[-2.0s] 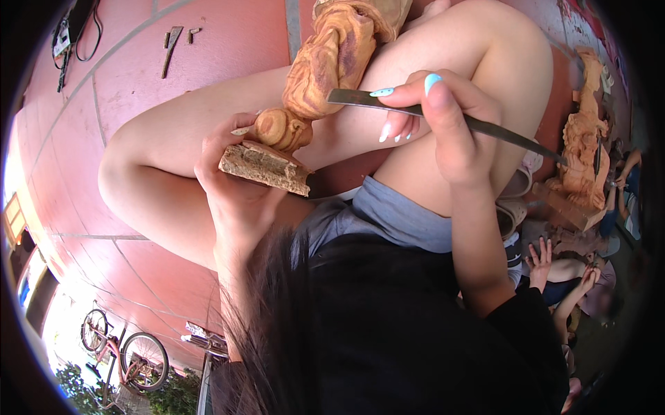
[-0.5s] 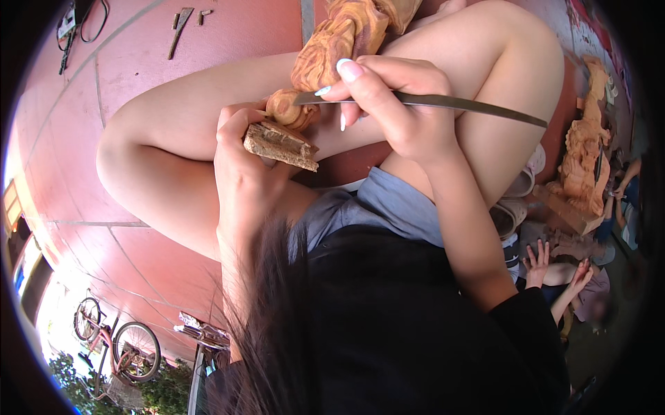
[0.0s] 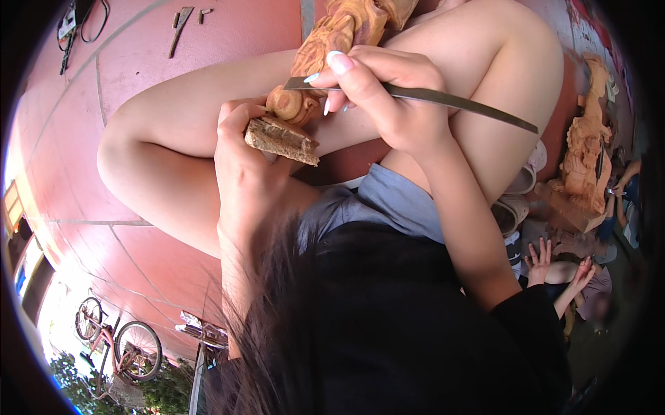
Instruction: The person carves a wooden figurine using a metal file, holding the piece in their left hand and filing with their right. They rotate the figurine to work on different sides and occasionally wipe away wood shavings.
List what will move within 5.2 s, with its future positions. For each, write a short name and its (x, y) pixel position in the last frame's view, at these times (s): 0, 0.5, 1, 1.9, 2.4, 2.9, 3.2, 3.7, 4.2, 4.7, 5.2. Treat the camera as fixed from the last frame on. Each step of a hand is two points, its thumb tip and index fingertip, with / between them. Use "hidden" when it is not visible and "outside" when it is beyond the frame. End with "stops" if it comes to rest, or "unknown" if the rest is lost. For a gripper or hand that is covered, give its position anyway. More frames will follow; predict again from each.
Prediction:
long flat metal file: (418, 93) (413, 115) (425, 107) (426, 117) (418, 125) (411, 120) (410, 124) (415, 124) (424, 135) (414, 115) (424, 115)
right hand: (341, 71)/(325, 92) (348, 83)/(329, 99) (353, 72)/(329, 91) (360, 80)/(336, 96) (353, 86)/(336, 98) (350, 84)/(331, 98) (353, 87)/(334, 99) (357, 88)/(337, 100) (360, 94)/(340, 104) (346, 79)/(332, 99) (360, 79)/(335, 97)

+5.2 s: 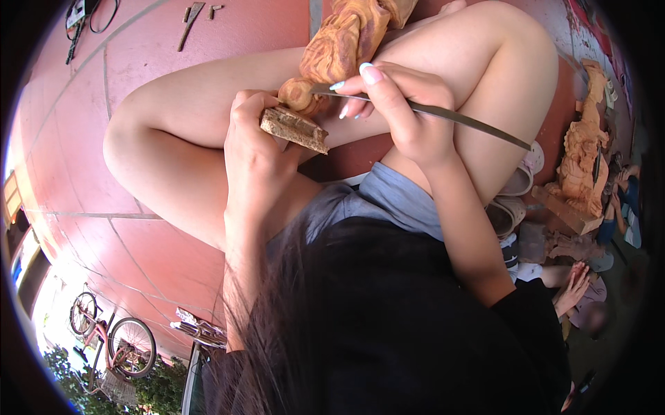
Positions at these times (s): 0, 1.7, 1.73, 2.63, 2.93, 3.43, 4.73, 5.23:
long flat metal file: (426, 109) (428, 112) (428, 118) (429, 117) (429, 113) (430, 97) (435, 118) (436, 119)
left hand: (305, 131)/(267, 98) (307, 131)/(268, 97) (307, 132)/(268, 97) (311, 135)/(270, 99) (306, 132)/(269, 97) (298, 118)/(285, 98) (298, 112)/(299, 96) (306, 113)/(304, 95)
right hand: (368, 72)/(343, 89) (368, 72)/(347, 91) (367, 75)/(348, 94) (368, 79)/(346, 95) (368, 77)/(346, 96) (374, 61)/(346, 85) (389, 80)/(359, 98) (383, 83)/(365, 101)

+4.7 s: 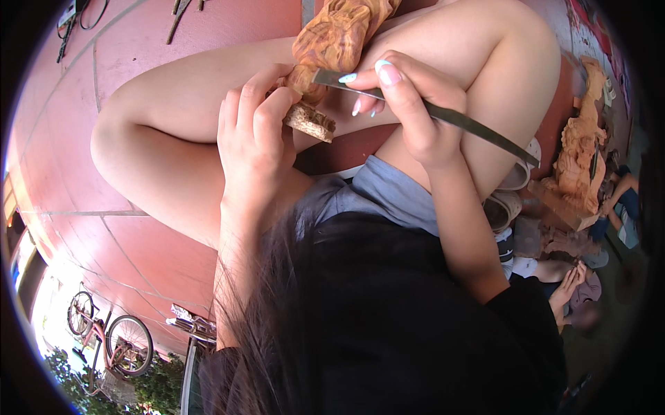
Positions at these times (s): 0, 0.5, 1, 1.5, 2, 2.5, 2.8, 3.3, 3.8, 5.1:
long flat metal file: (432, 111) (434, 113) (423, 101) (431, 105) (424, 96) (423, 112) (429, 97) (439, 114) (433, 105) (439, 96)
left hand: (288, 105)/(289, 89) (296, 106)/(294, 87) (285, 107)/(291, 90) (287, 107)/(290, 89) (289, 107)/(292, 86) (295, 112)/(300, 90) (288, 113)/(290, 85) (302, 118)/(280, 87) stops
right hand: (384, 70)/(353, 90) (378, 74)/(358, 93) (365, 61)/(343, 82) (371, 62)/(348, 83) (370, 55)/(339, 78) (378, 73)/(349, 89) (382, 60)/(345, 78) (379, 73)/(349, 95) (374, 64)/(345, 88) (378, 54)/(350, 76)

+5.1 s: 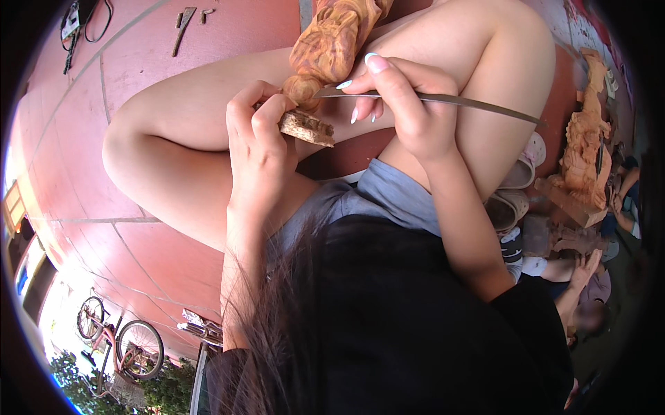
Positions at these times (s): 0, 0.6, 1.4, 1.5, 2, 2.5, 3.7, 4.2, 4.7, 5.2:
carved wooden figurine with rough bark end: (323, 54) (320, 53) (316, 48) (320, 51) (318, 51) (323, 55) (307, 61) (315, 54) (309, 57) (314, 51)
long flat metal file: (430, 98) (430, 100) (416, 90) (426, 98) (417, 93) (428, 105) (350, 6) (358, 1) (350, 3) outside
left hand: (301, 124)/(282, 97) (292, 122)/(276, 96) (287, 122)/(270, 94) (288, 123)/(271, 95) (290, 122)/(276, 96) (296, 123)/(285, 96) (342, 119)/(264, 105) stops
right hand: (367, 61)/(344, 83) (367, 65)/(339, 88) (356, 54)/(327, 80) (360, 65)/(336, 89) (359, 57)/(332, 84) (365, 69)/(339, 93) (313, 27)/(315, 34) (316, 22)/(320, 33) (308, 38)/(311, 47) (313, 22)/(317, 30)

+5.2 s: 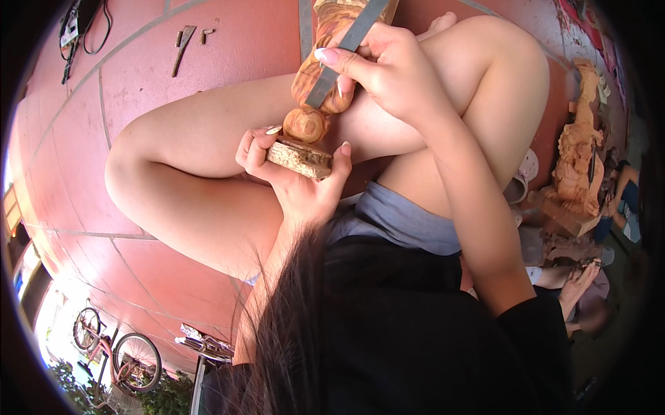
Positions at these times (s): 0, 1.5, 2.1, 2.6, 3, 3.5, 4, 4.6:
carved wooden figurine with rough bark end: (317, 81) (331, 81) (328, 87) (328, 83) (328, 77) (329, 82) stops
long flat metal file: (361, 27) (446, 58) (440, 103) (434, 88) (427, 72) (435, 75) (431, 67) (428, 63)
left hand: (343, 151)/(269, 135) (341, 163)/(312, 118) (341, 159)/(311, 147) (337, 159)/(319, 147) stops
right hand: (318, 55)/(322, 62) (368, 76)/(381, 67) (356, 86)/(356, 106) (355, 77)/(351, 101) (351, 68)/(341, 87) (361, 63)/(349, 94) (366, 60)/(349, 89) (361, 53)/(351, 88)

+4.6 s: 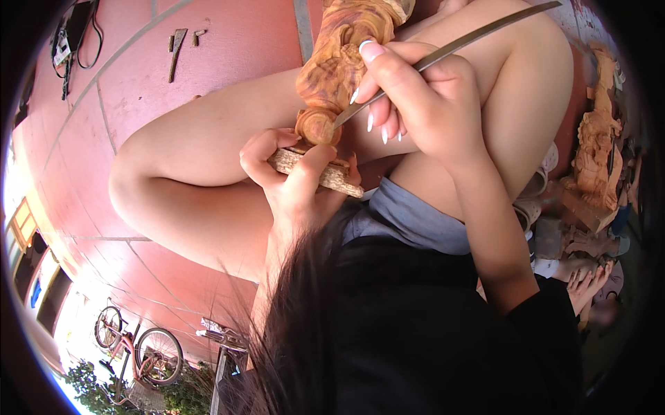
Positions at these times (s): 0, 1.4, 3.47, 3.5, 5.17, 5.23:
carved wooden figurine with rough bark end: (332, 78) (332, 83) (269, 55) (269, 56) (278, 44) (277, 45)
long flat metal file: (439, 54) (481, 48) (428, 114) (434, 118) (438, 156) (431, 150)
left hand: (343, 158)/(328, 149) (332, 132)/(295, 116) (342, 107)/(268, 85) (342, 107)/(268, 86) (355, 105)/(269, 78) (359, 103)/(268, 77)
right hand: (359, 47)/(352, 87) (449, 13)/(423, 55) (338, 92)/(340, 89) (340, 94)/(341, 91) (359, 116)/(355, 107) (348, 105)/(343, 96)

